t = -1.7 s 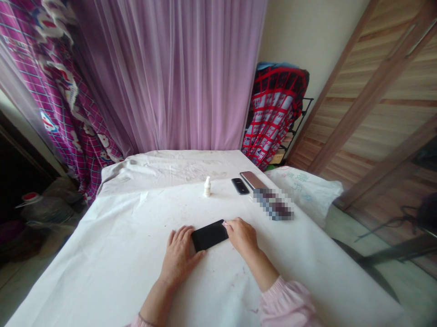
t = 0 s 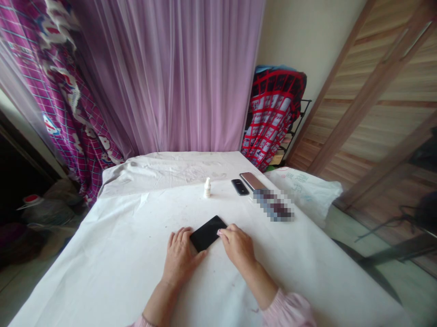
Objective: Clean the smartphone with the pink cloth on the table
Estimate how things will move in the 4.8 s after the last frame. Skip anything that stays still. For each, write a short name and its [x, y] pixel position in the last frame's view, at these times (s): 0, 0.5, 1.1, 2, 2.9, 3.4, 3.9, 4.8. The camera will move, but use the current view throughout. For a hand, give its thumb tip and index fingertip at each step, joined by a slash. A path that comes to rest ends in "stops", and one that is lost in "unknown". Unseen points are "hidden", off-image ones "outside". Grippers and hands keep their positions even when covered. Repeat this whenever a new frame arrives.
smartphone with black screen and silver back: [208, 233] [207, 233] [206, 235] [207, 235] [208, 236] [209, 237] [207, 235] [198, 241]
small pink cloth: [220, 233] [220, 221] [217, 221] [209, 235] [210, 242] [224, 228] [224, 233] [201, 218]
left hand: [201, 249]/[194, 235] [201, 249]/[195, 235] [199, 249]/[195, 233] [199, 251]/[195, 232] [199, 250]/[194, 231] [198, 250]/[196, 230] [190, 236]/[189, 225] [194, 256]/[189, 234]
right hand: [222, 232]/[218, 233] [221, 222]/[219, 223] [218, 220]/[216, 223] [211, 236]/[207, 238] [213, 242]/[209, 245] [227, 229]/[222, 229] [224, 233]/[221, 236] [203, 216]/[201, 219]

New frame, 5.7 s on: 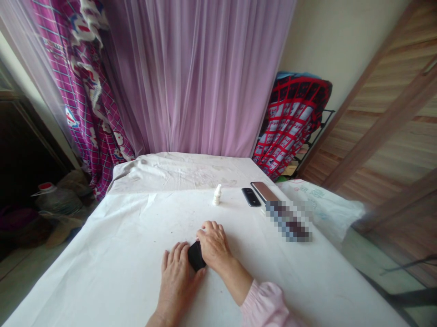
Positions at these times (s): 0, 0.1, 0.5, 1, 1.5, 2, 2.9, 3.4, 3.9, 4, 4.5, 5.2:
small pink cloth: hidden hidden hidden [219, 230] [226, 239] [220, 230] [204, 238] [213, 230] [214, 232] [212, 234] [206, 240] [217, 235]
right hand: [200, 237]/[197, 240] [200, 237]/[197, 241] [214, 227]/[212, 230] [221, 229]/[219, 231] [228, 238]/[226, 240] [223, 230]/[219, 232] [206, 239]/[203, 243] [215, 230]/[213, 233] [216, 232]/[214, 234] [214, 234]/[211, 235] [209, 241]/[205, 243] [219, 235]/[216, 236]

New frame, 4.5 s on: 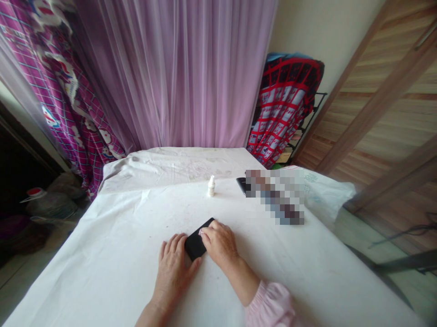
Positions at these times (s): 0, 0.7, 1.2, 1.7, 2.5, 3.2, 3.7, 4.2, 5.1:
small pink cloth: [201, 232] [212, 226] [209, 231] [206, 235] [213, 231] [205, 239] [216, 229] [215, 231] [207, 240]
right hand: [204, 232]/[200, 235] [214, 226]/[211, 227] [211, 231]/[207, 231] [210, 234]/[205, 235] [215, 231]/[211, 232] [208, 239]/[204, 241] [218, 230]/[214, 231] [218, 231]/[214, 233] [210, 239]/[206, 242]

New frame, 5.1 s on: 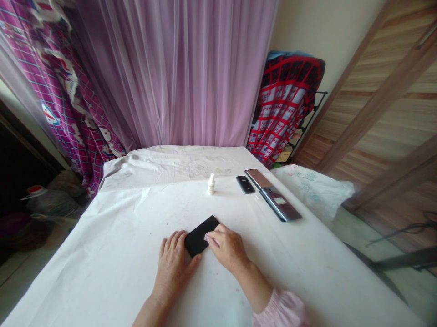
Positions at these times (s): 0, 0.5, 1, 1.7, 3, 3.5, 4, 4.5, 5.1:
smartphone with black screen and silver back: [202, 236] [202, 236] [203, 234] [203, 235] [203, 235] [203, 234] [202, 234] [203, 233] [199, 225]
small pink cloth: [207, 237] [219, 228] [216, 231] [211, 237] [210, 236] [220, 226] [205, 235] [219, 223] [216, 216]
left hand: [192, 253]/[188, 235] [192, 252]/[187, 234] [192, 249]/[186, 230] [192, 249]/[185, 231] [192, 249]/[186, 230] [192, 249]/[186, 231] [192, 249]/[186, 231] [195, 248]/[188, 232] [191, 236]/[189, 231]
right hand: [210, 237]/[206, 239] [222, 228]/[218, 229] [219, 230]/[215, 231] [213, 237]/[209, 239] [212, 236]/[208, 238] [222, 227]/[218, 228] [209, 236]/[204, 238] [221, 224]/[217, 222] [217, 217]/[213, 215]

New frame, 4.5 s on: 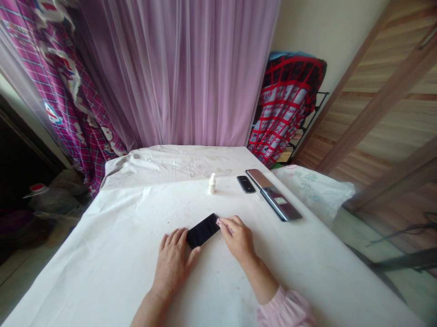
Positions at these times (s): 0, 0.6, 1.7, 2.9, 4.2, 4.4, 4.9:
smartphone with black screen and silver back: [203, 232] [200, 224] [197, 219] [194, 221] stops
small pink cloth: [220, 222] [217, 216] [197, 218] [205, 204] [195, 215] [196, 218] [196, 219]
left hand: [196, 246]/[189, 231] [192, 235]/[190, 230] [187, 235]/[190, 236] [186, 233]/[183, 245] stops
right hand: [222, 223]/[218, 221] [218, 216]/[214, 214] [198, 219]/[195, 223] [206, 206]/[203, 206] [196, 216]/[192, 214] [194, 221]/[191, 213] [194, 219]/[191, 215]

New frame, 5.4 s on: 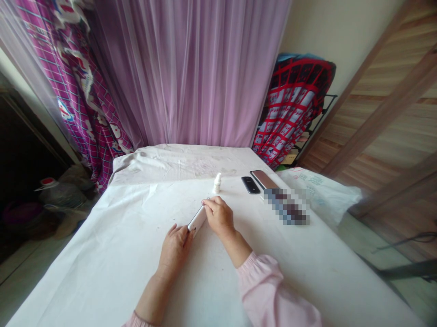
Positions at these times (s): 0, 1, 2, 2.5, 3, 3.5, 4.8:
small pink cloth: [206, 204] [208, 204] [215, 215] [218, 223] [213, 204] [206, 209] [198, 223]
left hand: [192, 231]/[188, 243] [194, 232]/[190, 244] [194, 232]/[191, 244] [195, 232]/[192, 243] [194, 234]/[193, 242] [189, 232]/[193, 229] [191, 234]/[194, 232]
right hand: [206, 205]/[201, 203] [208, 205]/[202, 204] [213, 199]/[210, 203] [214, 206]/[211, 211] [212, 204]/[208, 201] [207, 209]/[202, 209] [202, 223]/[195, 223]

